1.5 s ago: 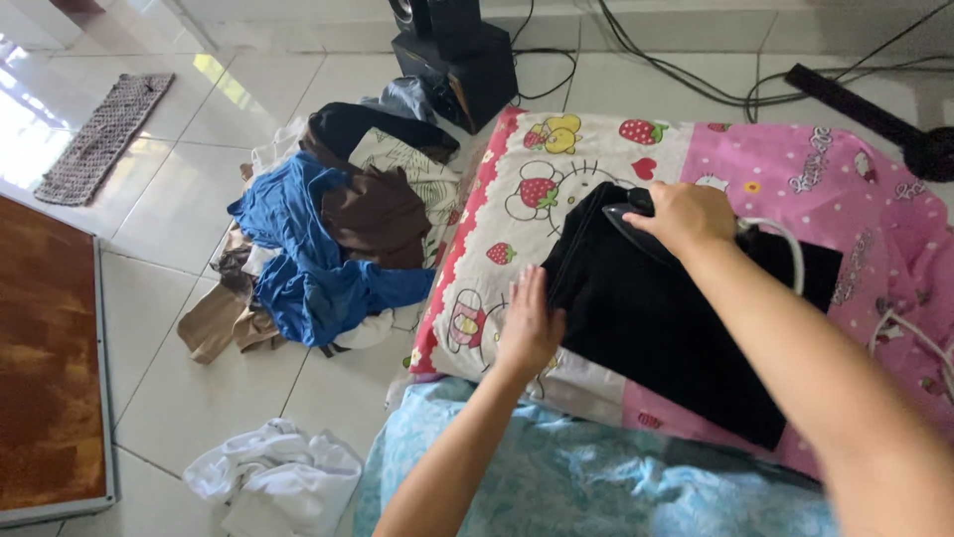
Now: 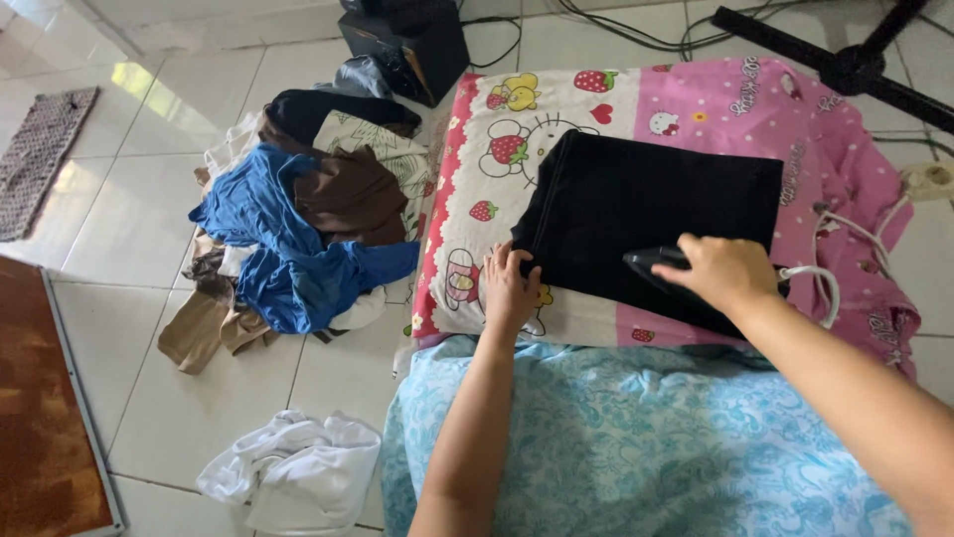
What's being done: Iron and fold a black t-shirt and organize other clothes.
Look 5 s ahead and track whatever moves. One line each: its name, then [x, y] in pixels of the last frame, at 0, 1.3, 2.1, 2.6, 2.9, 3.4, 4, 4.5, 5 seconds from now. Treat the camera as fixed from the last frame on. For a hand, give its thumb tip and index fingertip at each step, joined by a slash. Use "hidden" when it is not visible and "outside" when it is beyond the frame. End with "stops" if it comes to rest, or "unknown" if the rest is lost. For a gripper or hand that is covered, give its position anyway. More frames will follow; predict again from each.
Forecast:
black clothes iron: [686, 279] outside [940, 273] [894, 215] [676, 150] [672, 134] [541, 149] [575, 202] [591, 238]
black t-shirt with green logo: [653, 221] [649, 212] [671, 100] [630, 197] [621, 184] stops
left hand: [536, 270]/[526, 254] [733, 231]/[714, 196] [555, 107]/[566, 89] [521, 252]/[508, 231] [553, 249]/[532, 216] [545, 248]/[523, 216] [545, 245]/[527, 258] [482, 236]/[491, 239] [494, 236]/[503, 240]
right hand: [654, 271]/[694, 260] outside outside [947, 213]/[931, 220] [657, 134]/[708, 125] [646, 119]/[677, 102] [518, 167]/[541, 140] [555, 221]/[578, 193] [574, 257]/[594, 229]

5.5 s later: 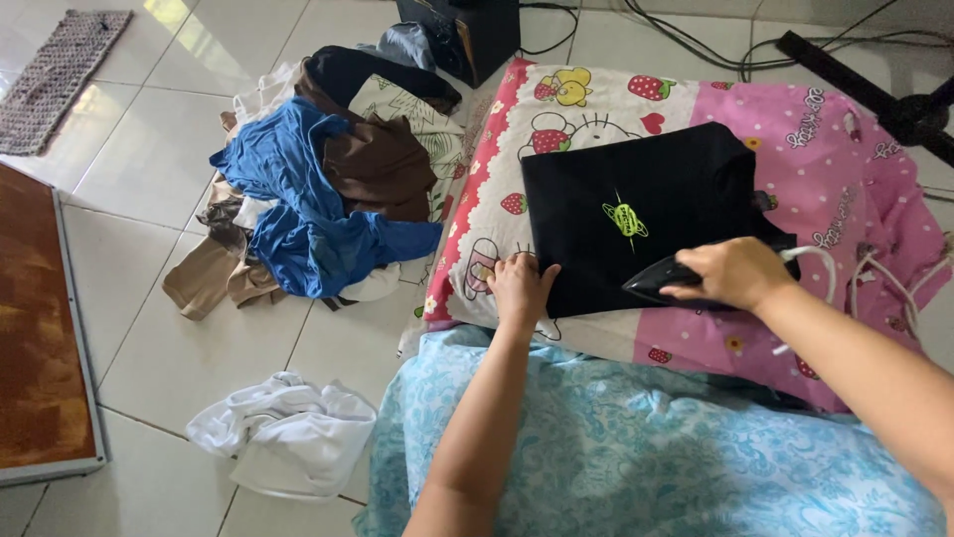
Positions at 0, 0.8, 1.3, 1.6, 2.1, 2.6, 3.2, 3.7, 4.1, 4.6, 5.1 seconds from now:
black clothes iron: [689, 280] outside outside outside stops
black t-shirt with green logo: [653, 219] [645, 217] [644, 220] [682, 234] [691, 363] outside outside outside outside outside outside
left hand: [559, 267]/[536, 267] [556, 265]/[544, 241] [549, 259]/[522, 253] [596, 272]/[592, 266] [502, 344]/[537, 334] [655, 371]/[653, 361] outside outside outside outside outside
right hand: [664, 295]/[697, 269] outside outside [837, 353]/[795, 340] [746, 431]/[726, 387] outside outside outside outside outside outside

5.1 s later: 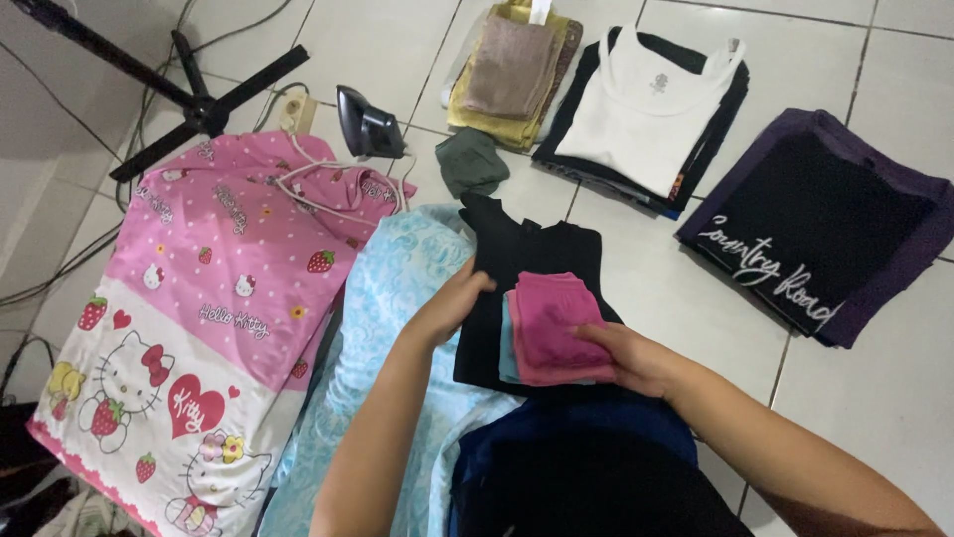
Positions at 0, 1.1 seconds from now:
black t-shirt with green logo: [529, 283] [709, 259]
small stack of folded pink and blue garments: [556, 328] [668, 291]
left hand: [489, 282]/[498, 253] [639, 268]/[597, 172]
right hand: [576, 324]/[556, 330] [762, 261]/[804, 209]

